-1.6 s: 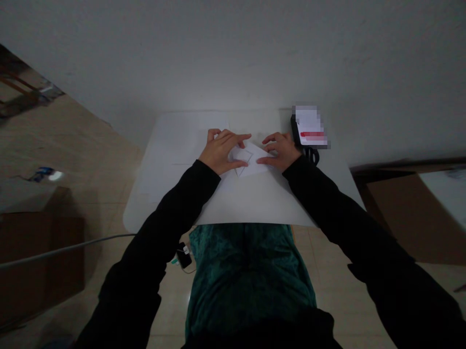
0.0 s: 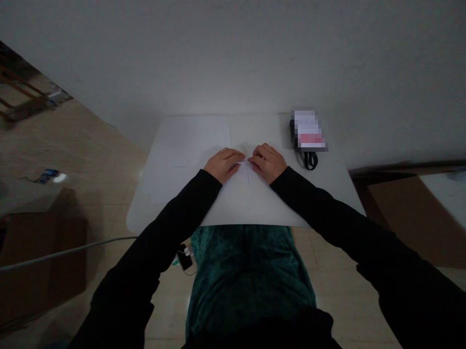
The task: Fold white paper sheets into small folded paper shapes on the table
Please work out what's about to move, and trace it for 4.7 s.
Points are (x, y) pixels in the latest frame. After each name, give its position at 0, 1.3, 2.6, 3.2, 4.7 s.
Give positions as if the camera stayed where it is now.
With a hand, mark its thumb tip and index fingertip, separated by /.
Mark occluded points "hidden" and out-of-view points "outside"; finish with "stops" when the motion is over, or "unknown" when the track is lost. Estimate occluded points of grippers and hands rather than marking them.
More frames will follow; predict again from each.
folded white paper: (248, 170) (246, 174) (244, 158) (233, 140) (248, 159)
left hand: (240, 166)/(244, 160) (243, 175)/(240, 169) (236, 162)/(238, 143) (234, 143)/(231, 133) (238, 173)/(244, 169)
right hand: (251, 161)/(249, 163) (254, 173)/(245, 167) (259, 163)/(260, 166) (250, 144)/(246, 158) (260, 171)/(255, 167)

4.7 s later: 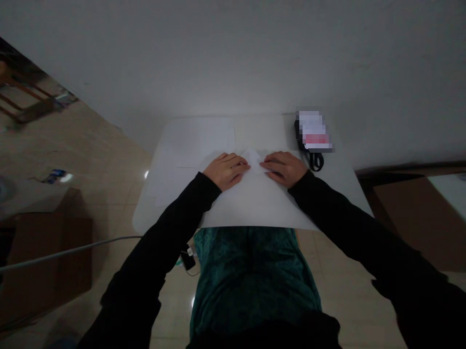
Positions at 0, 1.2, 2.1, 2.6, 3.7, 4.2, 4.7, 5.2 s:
folded white paper: (253, 160) (255, 157) (255, 154) (255, 157) (253, 149) (237, 134) (245, 137) (248, 143)
left hand: (243, 174)/(249, 170) (248, 162)/(242, 162) (252, 161)/(247, 157) (245, 161)/(245, 160) (250, 157)/(242, 142) (244, 142)/(234, 148) (205, 120)/(211, 128) (248, 155)/(236, 133)
right hand: (265, 173)/(260, 168) (265, 162)/(277, 165) (265, 169)/(254, 164) (276, 168)/(267, 165) (259, 158)/(265, 153) (244, 149)/(250, 148) (253, 150)/(258, 147) (256, 145)/(265, 130)

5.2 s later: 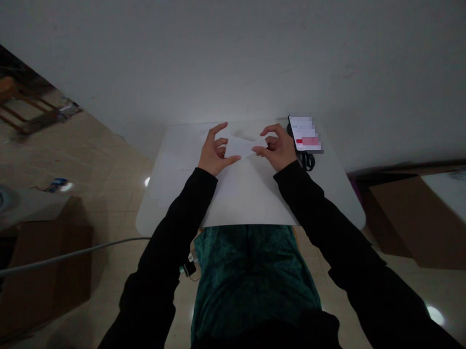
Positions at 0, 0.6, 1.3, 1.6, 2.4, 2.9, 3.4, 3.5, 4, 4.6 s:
left hand: (244, 158)/(233, 138) (243, 161)/(240, 154) (241, 155)/(238, 157) (243, 156)/(238, 150) (240, 154)/(240, 145) (246, 156)/(245, 145) (244, 156)/(243, 150) stops
right hand: (251, 149)/(259, 135) (255, 159)/(259, 151) (256, 164)/(256, 149) (253, 172)/(251, 149) (261, 151)/(261, 144) (255, 166)/(252, 153) (254, 167)/(254, 163) (254, 164)/(256, 163) (252, 162)/(257, 160) (256, 158)/(255, 155)

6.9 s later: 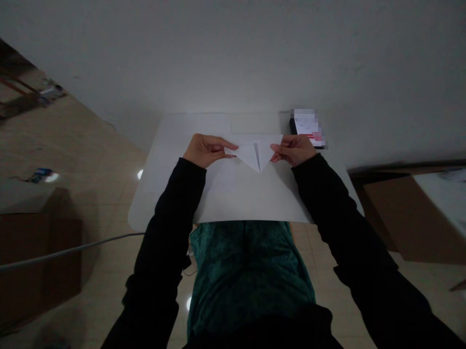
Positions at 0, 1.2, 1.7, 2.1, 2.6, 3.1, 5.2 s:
folded white paper: (255, 150) (255, 146) (254, 146) (253, 143) (255, 134) (256, 131) (241, 139)
left hand: (237, 156)/(234, 149) (235, 144)/(222, 150) (229, 143)/(234, 148) (230, 139)/(228, 142) (233, 139)/(234, 135) (237, 137)/(230, 139) unknown
right hand: (269, 146)/(280, 148) (274, 139)/(286, 134) (274, 138)/(272, 142) (274, 141)/(277, 139) (273, 145)/(275, 136) (273, 136)/(277, 138) (260, 141)/(248, 157)

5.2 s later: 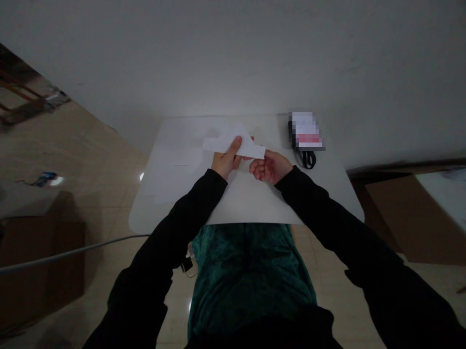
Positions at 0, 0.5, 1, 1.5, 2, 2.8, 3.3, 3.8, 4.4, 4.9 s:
folded white paper: (239, 142) (241, 144) (242, 146) (241, 146) (243, 145) (249, 137) (253, 135) (254, 132) (258, 129) (257, 136)
right hand: (258, 143)/(246, 159) (252, 156)/(238, 165) (255, 152)/(239, 157) (252, 146)/(254, 164) (251, 151)/(251, 162) (264, 139)/(263, 150) (270, 131)/(271, 147) (271, 131)/(269, 142) (278, 128)/(273, 132) (283, 133)/(272, 129)

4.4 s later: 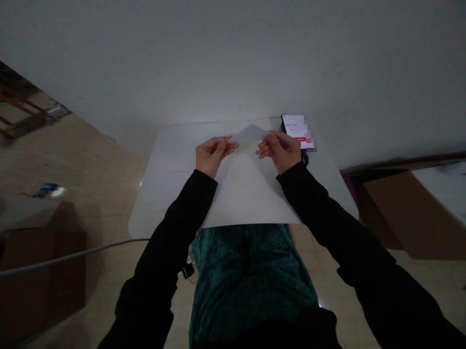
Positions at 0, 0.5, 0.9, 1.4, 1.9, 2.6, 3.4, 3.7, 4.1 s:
folded white paper: (250, 134) (249, 141) (247, 141) (251, 136) (245, 134) (243, 137) (244, 139) (245, 140) (248, 144)
left hand: (227, 137)/(231, 139) (231, 143)/(227, 143) (228, 141)/(218, 142) (233, 144)/(228, 142) (223, 137)/(218, 141) (225, 137)/(223, 136) (225, 138)/(222, 143) (233, 145)/(229, 150) (235, 147)/(234, 151)
right hand: (268, 132)/(265, 136) (273, 136)/(263, 133) (272, 136)/(264, 134) (271, 134)/(266, 135) (265, 138)/(261, 145) (258, 141)/(256, 149) (259, 141)/(258, 150) (263, 139)/(261, 144) (262, 141)/(258, 148)

